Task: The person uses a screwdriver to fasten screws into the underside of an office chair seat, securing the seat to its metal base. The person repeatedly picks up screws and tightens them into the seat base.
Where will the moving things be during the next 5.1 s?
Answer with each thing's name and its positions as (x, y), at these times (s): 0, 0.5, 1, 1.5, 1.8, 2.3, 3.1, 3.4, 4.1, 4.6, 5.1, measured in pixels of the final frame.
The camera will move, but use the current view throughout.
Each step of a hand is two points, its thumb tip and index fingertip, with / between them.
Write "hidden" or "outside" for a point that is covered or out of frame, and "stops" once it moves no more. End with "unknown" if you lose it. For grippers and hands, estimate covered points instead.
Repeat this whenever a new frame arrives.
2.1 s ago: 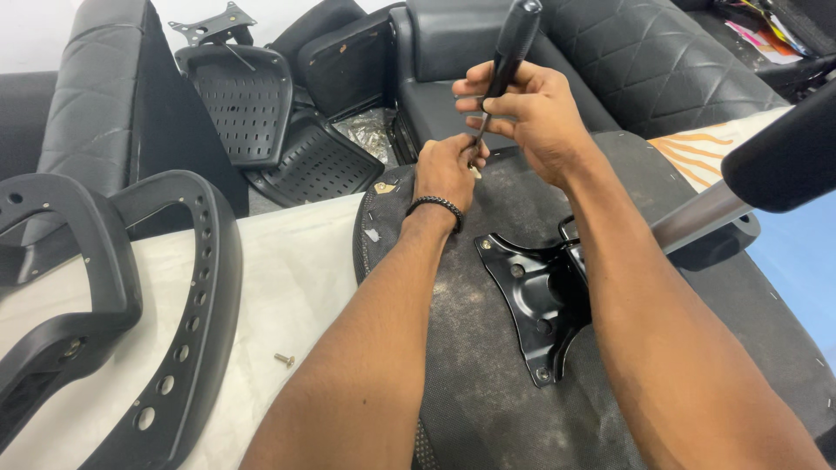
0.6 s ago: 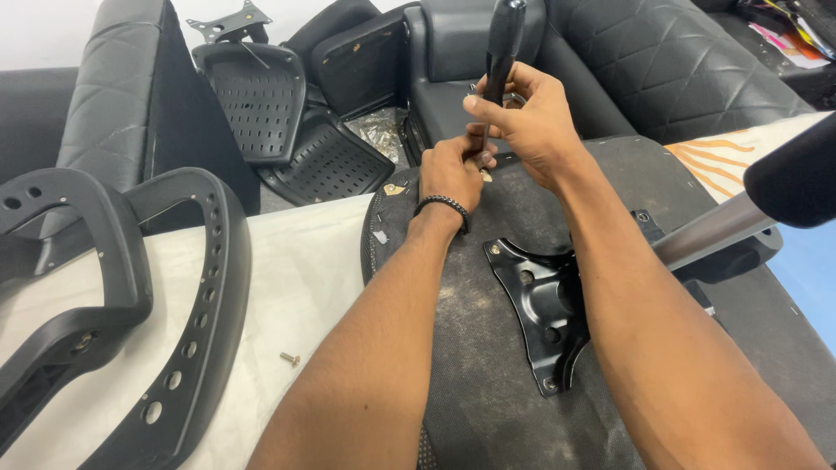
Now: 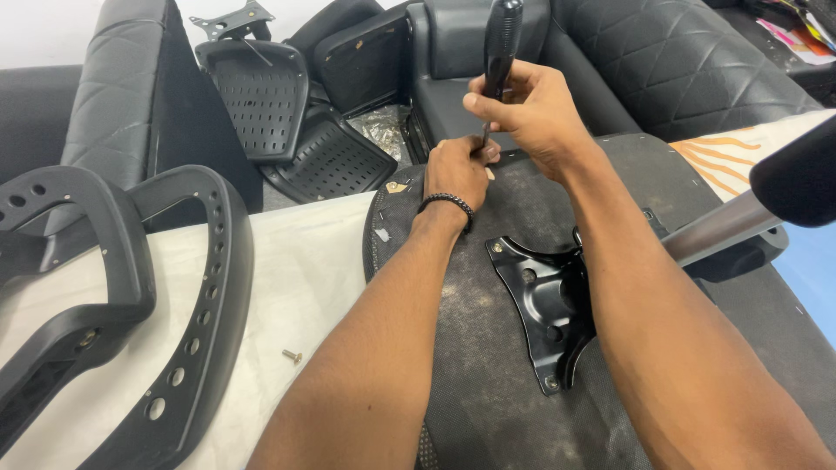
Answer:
left hand: (491, 144)/(494, 153) (491, 154)/(486, 147) (489, 156)/(490, 148) (483, 152)/(490, 136) (484, 146)/(490, 142) (487, 147)/(492, 141) (483, 148)/(491, 144) (482, 153)/(492, 146) (488, 148)/(486, 144) (481, 151)/(489, 152) (482, 151)/(489, 161)
right hand: (467, 109)/(477, 94) (466, 112)/(490, 95) (468, 114)/(482, 91) (473, 114)/(483, 93) (477, 106)/(484, 83) (474, 110)/(487, 79) (471, 113)/(476, 91) (477, 111)/(481, 92) (487, 106)/(480, 56) (486, 99)/(511, 43) (498, 77)/(495, 15)

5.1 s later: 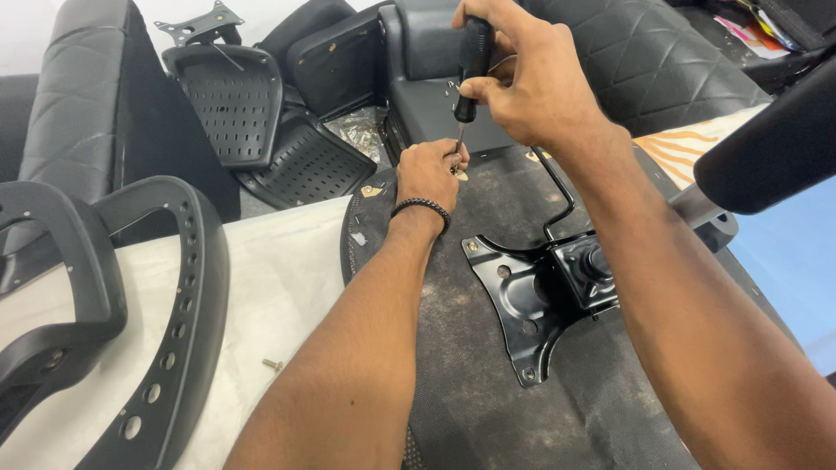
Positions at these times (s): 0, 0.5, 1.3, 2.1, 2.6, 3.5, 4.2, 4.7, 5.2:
black-handled screwdriver: (469, 89) (473, 90) (451, 85) (495, 183) (521, 327) (495, 364) (502, 373) (496, 384) (491, 392)
left hand: (459, 154)/(466, 163) (466, 151)/(469, 160) (464, 151)/(457, 148) (424, 215)/(413, 164) (294, 420)/(275, 387) (294, 434)/(290, 414) (264, 416)/(274, 388) (341, 402)/(316, 393) (306, 389)/(302, 378)
right hand: (469, 82)/(463, 21) (464, 90)/(472, 3) (439, 101)/(450, 54) (459, 178)/(533, 157) (567, 323)/(558, 336) (541, 366)/(539, 374) (544, 372)/(543, 382) (538, 377)/(532, 389) (533, 382)/(528, 394)

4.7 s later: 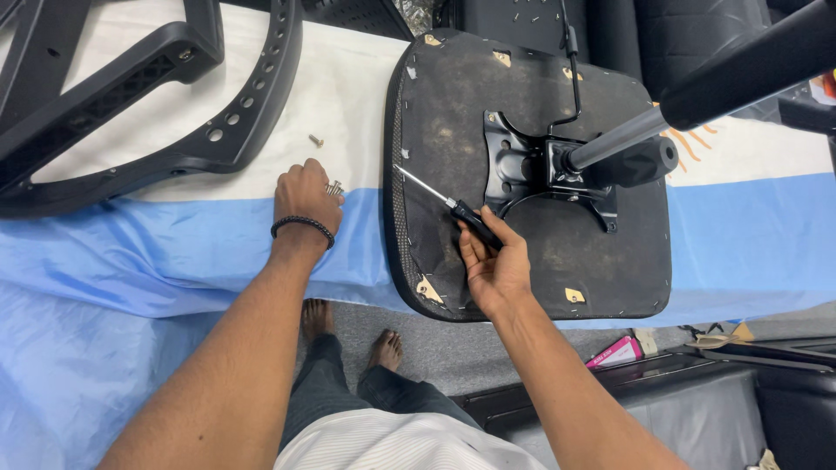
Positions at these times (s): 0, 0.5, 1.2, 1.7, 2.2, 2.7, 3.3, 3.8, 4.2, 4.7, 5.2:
bunch of long metal screws: (334, 191) (321, 185) (323, 176) (316, 170) (294, 174) hidden hidden (307, 161) (305, 159) (304, 156) (347, 192)
left hand: (338, 199)/(322, 186) (318, 178)/(316, 170) (327, 181)/(313, 187) (302, 144)/(317, 163) (263, 157)/(281, 151) (317, 164)/(311, 164) (321, 148)/(322, 161) (280, 159)/(293, 160) (310, 154)/(298, 152) (289, 132)/(304, 145) (314, 231)/(309, 211)

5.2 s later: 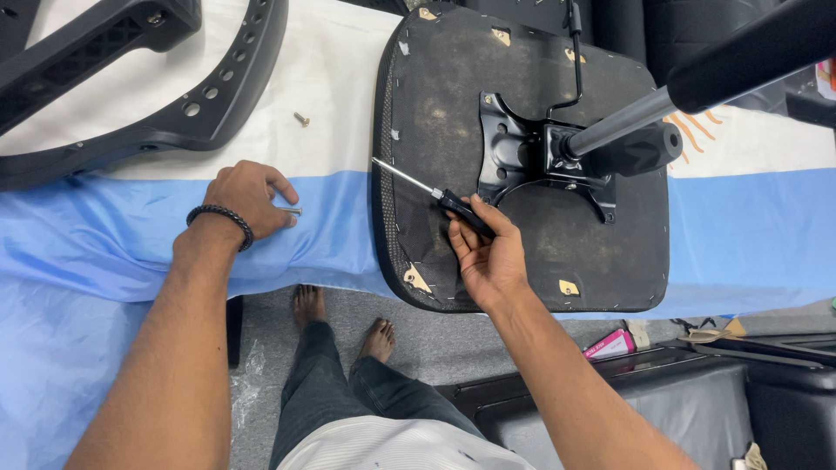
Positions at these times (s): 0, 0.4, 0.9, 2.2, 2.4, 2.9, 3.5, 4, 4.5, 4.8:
black-handled screwdriver: (443, 196) (447, 194) (520, 210) (645, 238) (638, 238) (639, 198) (743, 275) (726, 391) (615, 413) (579, 414)
bunch of long metal screws: (319, 180) (355, 213) (406, 258) (592, 271) (586, 274) (627, 250) (656, 302) hidden hidden hidden
single long metal screw: (290, 210) (292, 197) hidden hidden hidden hidden (472, 320) (398, 328) stops
left hand: (297, 223)/(293, 202) (302, 201)/(290, 195) (377, 214)/(399, 215) (540, 228)/(535, 227) (545, 228)/(529, 225) (559, 227)/(554, 220) (451, 308)/(434, 301) (394, 309)/(382, 296) (387, 305)/(384, 293) (385, 305)/(387, 297)
right hand: (475, 198)/(468, 206) (478, 196)/(472, 202) (557, 210)/(544, 216) (684, 241)/(666, 247) (681, 240)/(663, 244) (689, 193)/(663, 202) (788, 261)/(778, 236) (738, 400)/(755, 336) (604, 421)/(651, 365) (566, 419)/(604, 374)

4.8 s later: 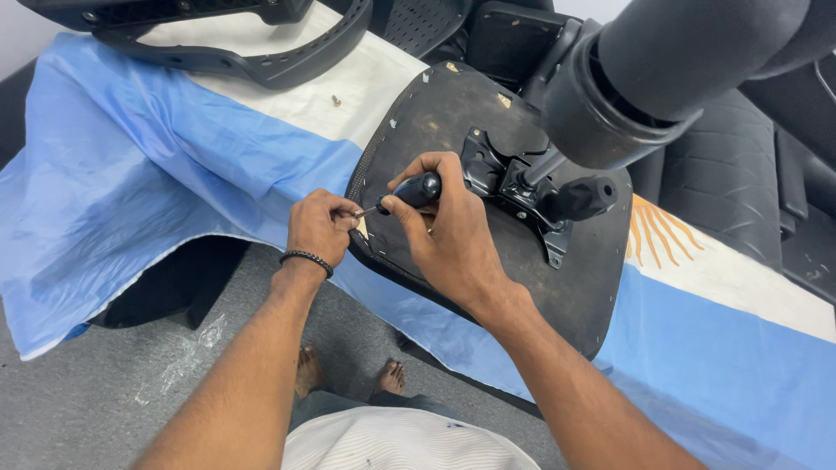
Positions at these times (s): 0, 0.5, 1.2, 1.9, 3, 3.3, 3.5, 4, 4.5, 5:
black-handled screwdriver: (397, 200) (392, 189) (378, 173) (372, 162) (379, 186) (385, 172) (381, 174) (389, 173) (386, 175) (393, 180)
left hand: (355, 219)/(359, 214) (355, 219)/(358, 214) (369, 216)/(362, 208) (372, 215)/(367, 204) (369, 219)/(373, 218) (371, 221)/(370, 219) (366, 221)/(368, 216) (377, 216)/(368, 210) (374, 222)/(370, 219) (365, 227)/(372, 212)
right hand: (391, 202)/(410, 175) (386, 193)/(401, 169) (353, 162)/(387, 148) (338, 156)/(363, 150) (394, 196)/(375, 163) (360, 181)/(397, 169) (366, 181)/(397, 154) (356, 176)/(395, 162) (372, 188)/(383, 155) (397, 185)/(389, 147)

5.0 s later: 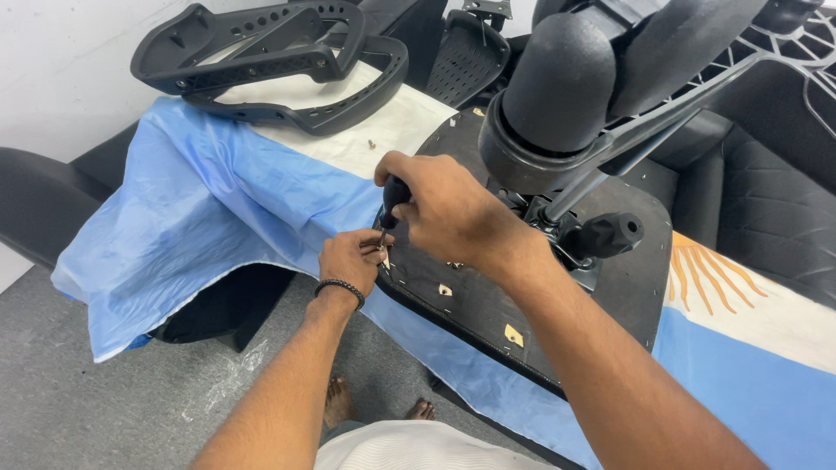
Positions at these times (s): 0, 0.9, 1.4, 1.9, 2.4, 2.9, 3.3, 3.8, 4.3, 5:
left hand: (383, 254)/(390, 241) (393, 245)/(388, 238) (389, 242)/(389, 236) (389, 237)/(390, 237) (388, 239)/(389, 236) (392, 238)/(387, 236) (393, 244)/(390, 245) (389, 241)/(392, 244) (391, 243)/(391, 241) (391, 230)/(387, 221)
right hand: (394, 210)/(390, 180) (370, 200)/(397, 190) (372, 201)/(381, 185) (392, 213)/(360, 193) (369, 203)/(376, 173) (363, 201)/(390, 188) (377, 215)/(374, 202) (387, 218)/(375, 187) (386, 215)/(376, 177) (384, 221)/(366, 182)

